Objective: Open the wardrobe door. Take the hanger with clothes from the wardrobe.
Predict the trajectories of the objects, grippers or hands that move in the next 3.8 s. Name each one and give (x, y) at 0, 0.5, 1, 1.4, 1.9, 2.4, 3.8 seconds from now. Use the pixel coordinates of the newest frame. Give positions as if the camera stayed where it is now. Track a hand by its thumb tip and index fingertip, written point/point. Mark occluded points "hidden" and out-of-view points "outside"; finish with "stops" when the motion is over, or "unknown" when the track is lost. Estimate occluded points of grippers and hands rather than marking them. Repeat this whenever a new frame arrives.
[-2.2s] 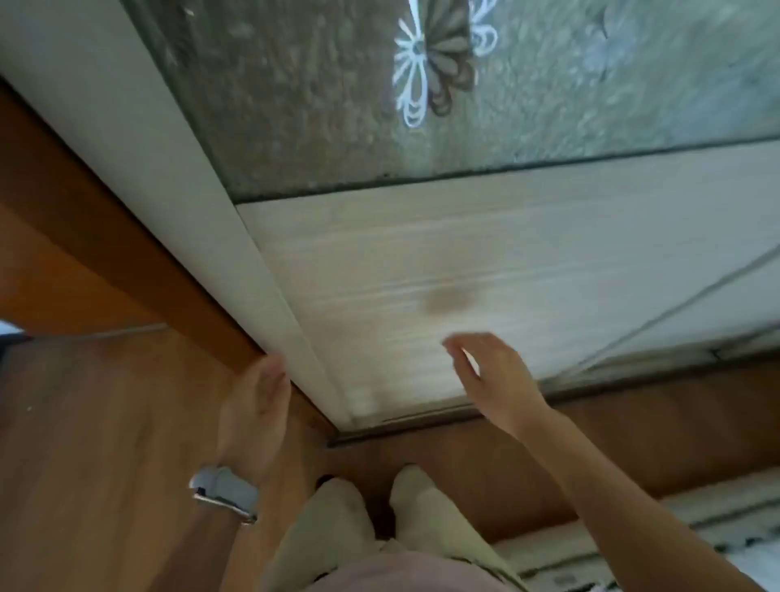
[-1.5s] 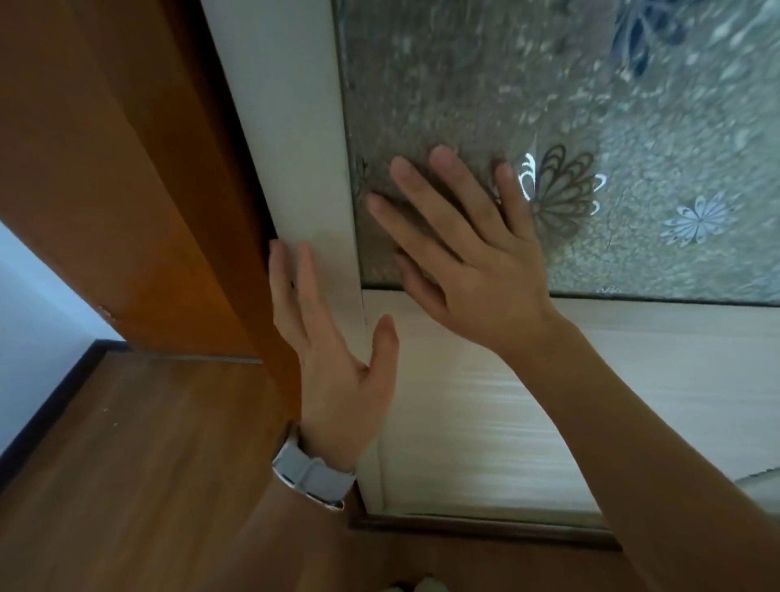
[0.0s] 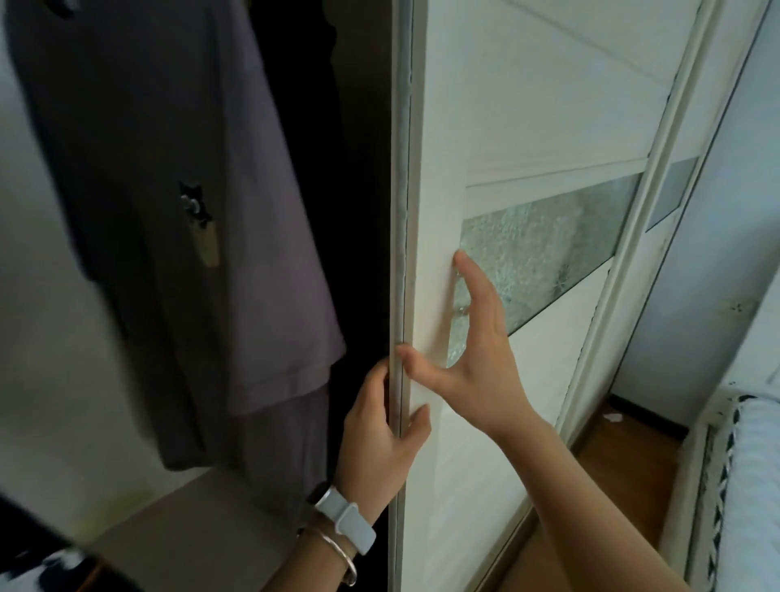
white sliding wardrobe door with glass band: (536, 262) (572, 237) (583, 217) (583, 217) (583, 217) (583, 217) hidden
grey-purple T-shirt on blue hanger: (207, 244) (207, 244) (207, 244) (207, 244) (217, 180) (178, 136) hidden
black drawstring pants on purple hanger: (311, 159) (311, 159) (311, 159) (311, 159) (348, 185) (320, 146) hidden
left hand: (437, 409)/(413, 351) (495, 361)/(458, 321) (444, 353)/(443, 333) (169, 44)/(167, 17) outside outside unknown
right hand: (399, 347)/(453, 251) (458, 313)/(501, 237) (447, 262)/(471, 208) (298, 3)/outside outside outside unknown

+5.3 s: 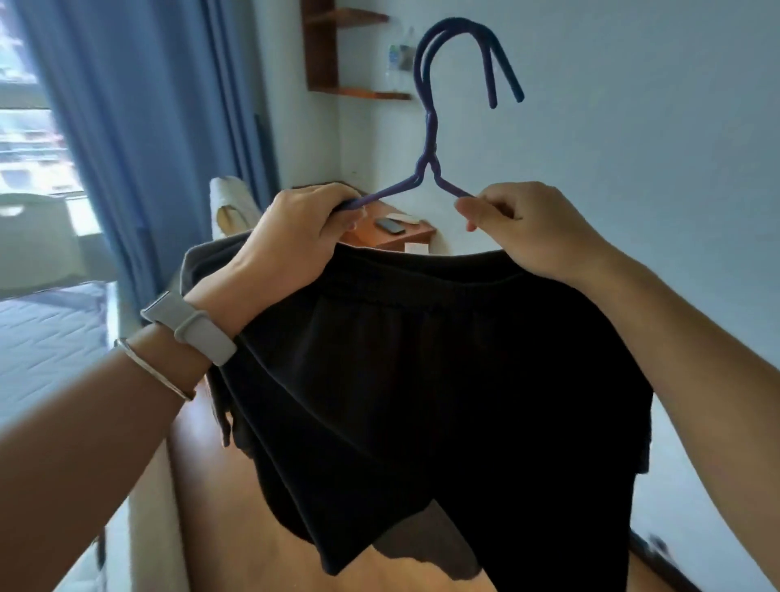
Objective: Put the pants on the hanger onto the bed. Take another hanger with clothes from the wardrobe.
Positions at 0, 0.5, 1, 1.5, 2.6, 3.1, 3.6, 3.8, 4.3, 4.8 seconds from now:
grey-purple T-shirt on blue hanger: (427, 537) (113, 359) outside outside outside outside (3, 348) (3, 348) (3, 348) hidden
black drawstring pants on purple hanger: (451, 415) (279, 293) (171, 256) (108, 222) outside outside outside stops
left hand: (356, 202)/(361, 202) (208, 200)/(169, 189) (98, 173)/(77, 184) (22, 158)/(6, 163) outside outside outside outside (144, 312)/(136, 308) (246, 305)/(243, 306)
right hand: (456, 191)/(465, 226) (256, 161)/(265, 175) (151, 155)/(167, 169) (111, 143)/(111, 156) outside outside outside outside (93, 288)/(94, 287) (125, 331)/(130, 331)

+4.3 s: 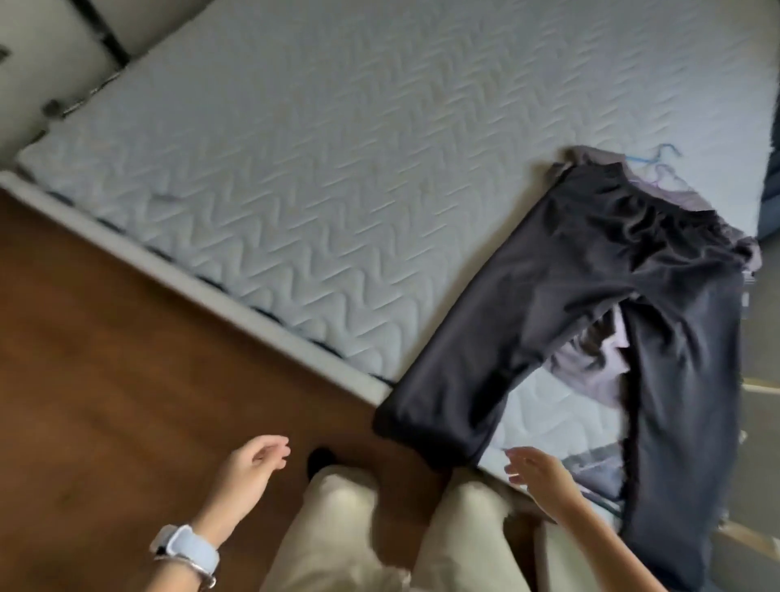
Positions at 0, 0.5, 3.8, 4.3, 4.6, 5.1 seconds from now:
left hand: (280, 455)/(292, 451) outside outside outside unknown
right hand: (515, 468)/(504, 469) (294, 406)/(292, 413) outside outside unknown

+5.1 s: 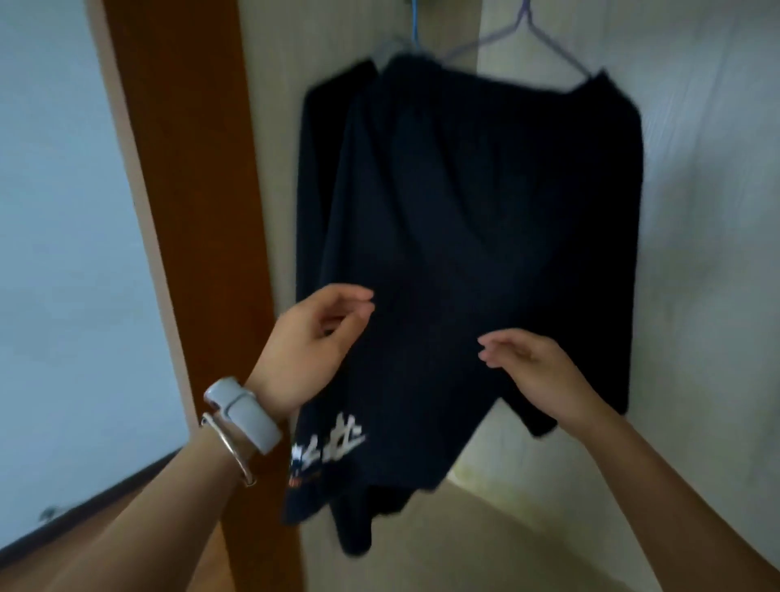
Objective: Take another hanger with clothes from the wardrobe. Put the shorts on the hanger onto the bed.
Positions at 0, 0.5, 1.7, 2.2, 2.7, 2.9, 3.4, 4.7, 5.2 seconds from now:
navy shorts and black shirt on hangers: (463, 269) (441, 222) (388, 259) (106, 533) outside outside outside hidden hidden
left hand: (370, 308)/(382, 296) (369, 47)/(371, 29) (368, 116)/(387, 124) (146, 314)/(129, 315) outside outside outside unknown
right hand: (486, 345)/(474, 342) (487, 48)/(485, 49) (413, 119)/(396, 120) (158, 273)/(109, 301) outside outside outside unknown

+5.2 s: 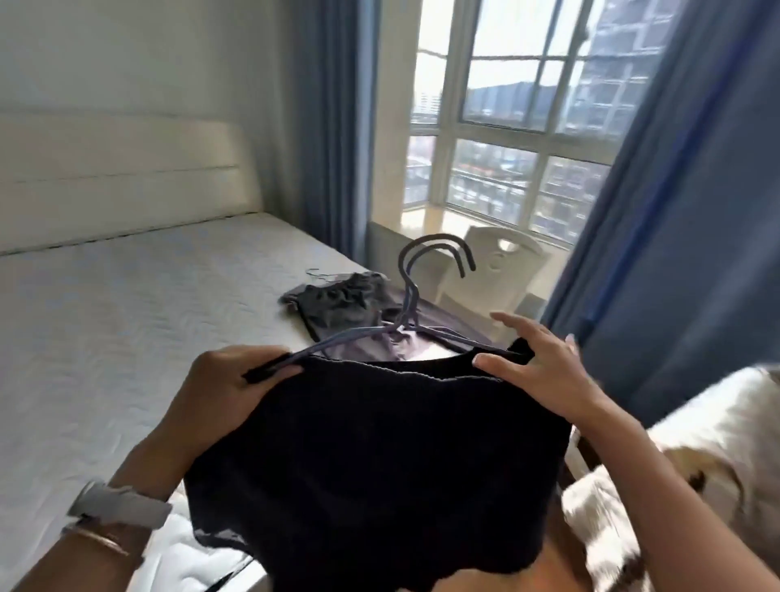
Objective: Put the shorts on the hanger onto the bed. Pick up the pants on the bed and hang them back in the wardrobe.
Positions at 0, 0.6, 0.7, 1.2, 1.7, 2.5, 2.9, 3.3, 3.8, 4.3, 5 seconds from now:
black drawstring pants on purple hanger: (347, 305) (347, 305) (347, 305) (347, 305) (347, 305) (347, 305) (347, 305) (347, 305) (347, 305) (347, 305) (364, 301)
navy shorts and black shirt on hangers: (384, 470) (309, 342) (289, 326) (251, 296) (241, 342) (249, 367) stops
left hand: (317, 377)/(321, 354) (230, 253)/(241, 238) (208, 230)/(196, 224) (173, 242)/(161, 249) (169, 304)/(167, 304) (253, 422)/(259, 412) (289, 489)/(294, 489) (334, 426)/(339, 428) (420, 366)/(422, 368) (419, 370)/(422, 375) (347, 310)/(336, 315)
right hand: (467, 359)/(481, 311) (370, 249)/(379, 249) (349, 226)/(356, 229) (277, 227)/(282, 226) (251, 281)/(255, 277) (361, 374)/(356, 377) (449, 451)/(445, 453) (474, 424)/(471, 427) (506, 336)/(502, 339) (489, 329)/(489, 334) (351, 278)/(348, 280)

